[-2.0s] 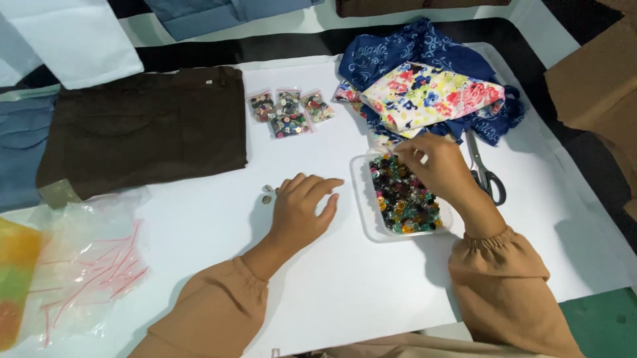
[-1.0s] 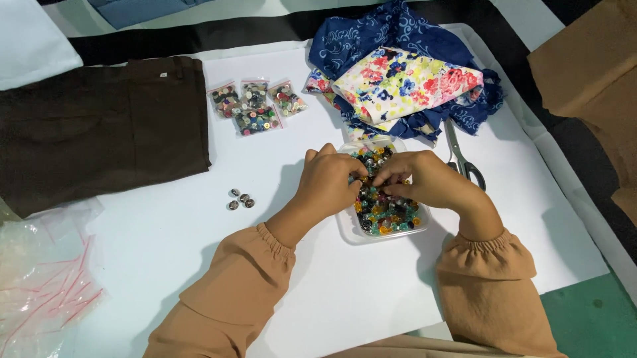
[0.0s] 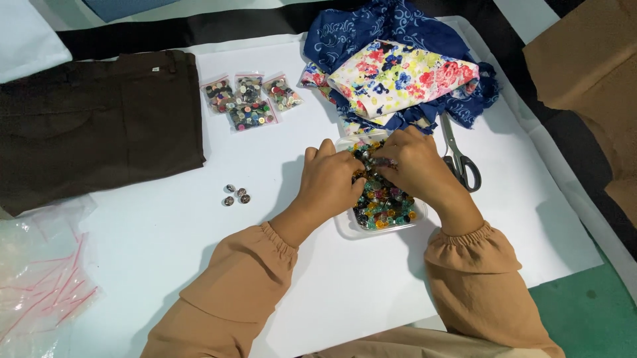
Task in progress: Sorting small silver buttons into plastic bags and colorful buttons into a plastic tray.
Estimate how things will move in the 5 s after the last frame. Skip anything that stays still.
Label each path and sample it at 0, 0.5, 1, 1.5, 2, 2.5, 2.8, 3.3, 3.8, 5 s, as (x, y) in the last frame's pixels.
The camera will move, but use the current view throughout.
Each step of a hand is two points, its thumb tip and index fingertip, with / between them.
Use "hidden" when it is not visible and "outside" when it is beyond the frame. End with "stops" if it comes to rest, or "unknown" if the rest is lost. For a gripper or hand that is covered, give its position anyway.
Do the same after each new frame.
small silver button: hidden hidden hidden hidden hidden hidden hidden hidden (365, 170) (229, 213)
small silver button: hidden hidden hidden hidden hidden hidden hidden hidden (371, 162) (238, 203)
left hand: (361, 179)/(359, 172) (361, 174)/(361, 173) (365, 174)/(360, 170) (365, 175)/(364, 172) (359, 177)/(361, 174) (359, 184)/(359, 176) (358, 179)/(360, 174) (354, 176)/(359, 174) (353, 172)/(359, 171) (224, 218)/(223, 219)
right hand: (383, 172)/(377, 158) (376, 174)/(370, 170) (375, 171)/(368, 167) (374, 179)/(372, 171) (371, 181)/(369, 172) (368, 183)/(368, 174) (372, 175)/(371, 163) (376, 166)/(374, 154) (375, 166)/(368, 156) (250, 207)/(237, 206)

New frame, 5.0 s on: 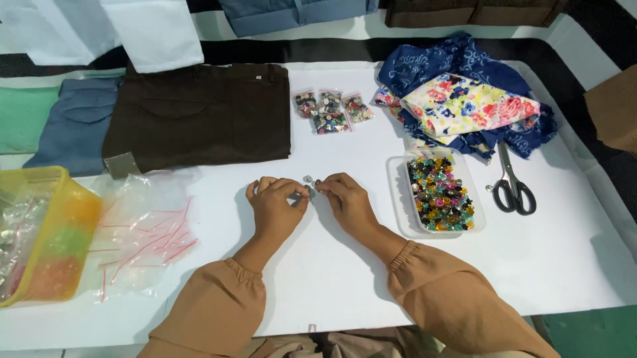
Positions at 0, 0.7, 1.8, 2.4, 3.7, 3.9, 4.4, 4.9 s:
small silver button: hidden hidden hidden hidden (332, 190) (329, 194) (326, 201) (326, 202)
left hand: (303, 197)/(304, 198) (379, 192)/(385, 180) (425, 175)/(427, 175) (426, 177)/(424, 176) (312, 195)/(311, 196) (308, 201)/(306, 202) (306, 204)/(304, 205) (280, 192)/(277, 191)
right hand: (328, 190)/(319, 187) (402, 166)/(398, 155) (448, 181)/(449, 175) (440, 182)/(437, 175) (338, 193)/(336, 186) (333, 199)/(331, 196) (328, 202)/(324, 201) (330, 192)/(319, 185)

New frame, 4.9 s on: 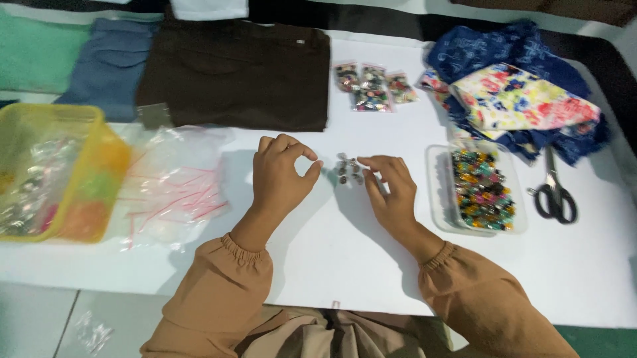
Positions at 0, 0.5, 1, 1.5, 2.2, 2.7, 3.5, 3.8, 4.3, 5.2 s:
small clear zip bag: hidden hidden (143, 189) (137, 192) (252, 150) (348, 104) (327, 132) (327, 133) (328, 149) (303, 153)
left hand: (315, 163)/(311, 162) (147, 192)/(143, 184) (160, 208)/(107, 162) (152, 202)/(114, 167) (250, 159)/(250, 138) (337, 104)/(334, 111) (334, 132)/(325, 135) (332, 134)/(323, 137) (348, 164)/(338, 135) (325, 157)/(310, 137)
right hand: (369, 170)/(359, 161) (217, 203)/(200, 204) (151, 190)/(136, 172) (138, 173)/(129, 173) (259, 130)/(230, 105) (360, 88)/(358, 72) (345, 122)/(342, 111) (339, 131)/(337, 126) (343, 154)/(343, 144) (357, 176)/(351, 170)

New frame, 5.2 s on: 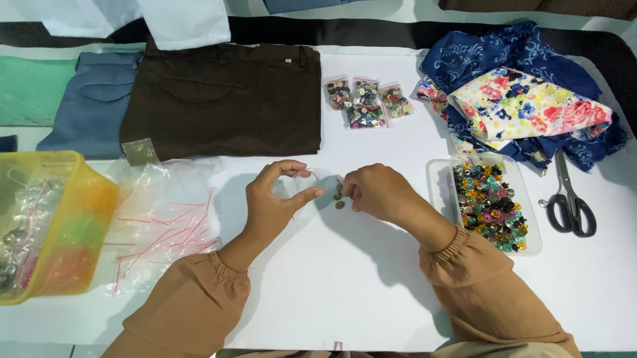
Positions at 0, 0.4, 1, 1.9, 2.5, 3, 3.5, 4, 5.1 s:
small clear zip bag: (298, 187) (298, 187) (312, 192) (302, 192) (306, 193) (303, 193) (306, 193) (304, 191) (299, 187)
small silver button: (337, 180) (337, 180) (337, 180) (337, 180) (321, 183) hidden hidden hidden hidden
small silver button: (339, 188) (339, 188) (339, 188) (339, 188) (337, 188) (336, 189) (336, 187) (318, 176) hidden
small silver button: (355, 206) (352, 203) (331, 195) hidden hidden hidden hidden hidden hidden
left hand: (321, 190)/(304, 169) (323, 191)/(304, 170) (337, 205)/(315, 177) (330, 201)/(310, 173) (333, 202)/(312, 172) (333, 202)/(315, 171) (333, 205)/(317, 174) (332, 199)/(313, 170) (324, 194)/(303, 166)
right hand: (358, 203)/(352, 198) (357, 206)/(349, 202) (326, 185)/(316, 174) (350, 188)/(348, 183) (319, 183)/(317, 175) (342, 187)/(330, 180) (344, 187)/(338, 188) (321, 179)/(318, 168) (340, 206)/(334, 199)

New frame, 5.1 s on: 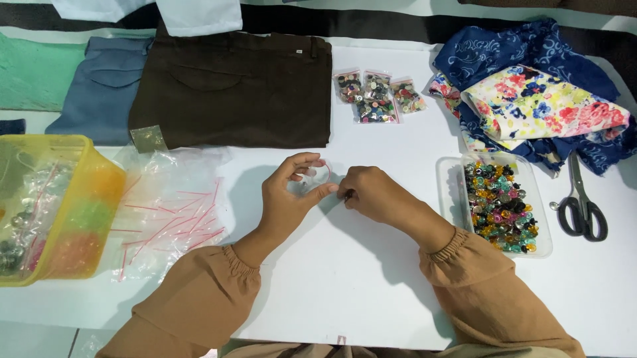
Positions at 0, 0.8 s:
small silver button: (344, 197) (330, 175)
right hand: (350, 200)/(345, 192) (336, 176)/(332, 168)

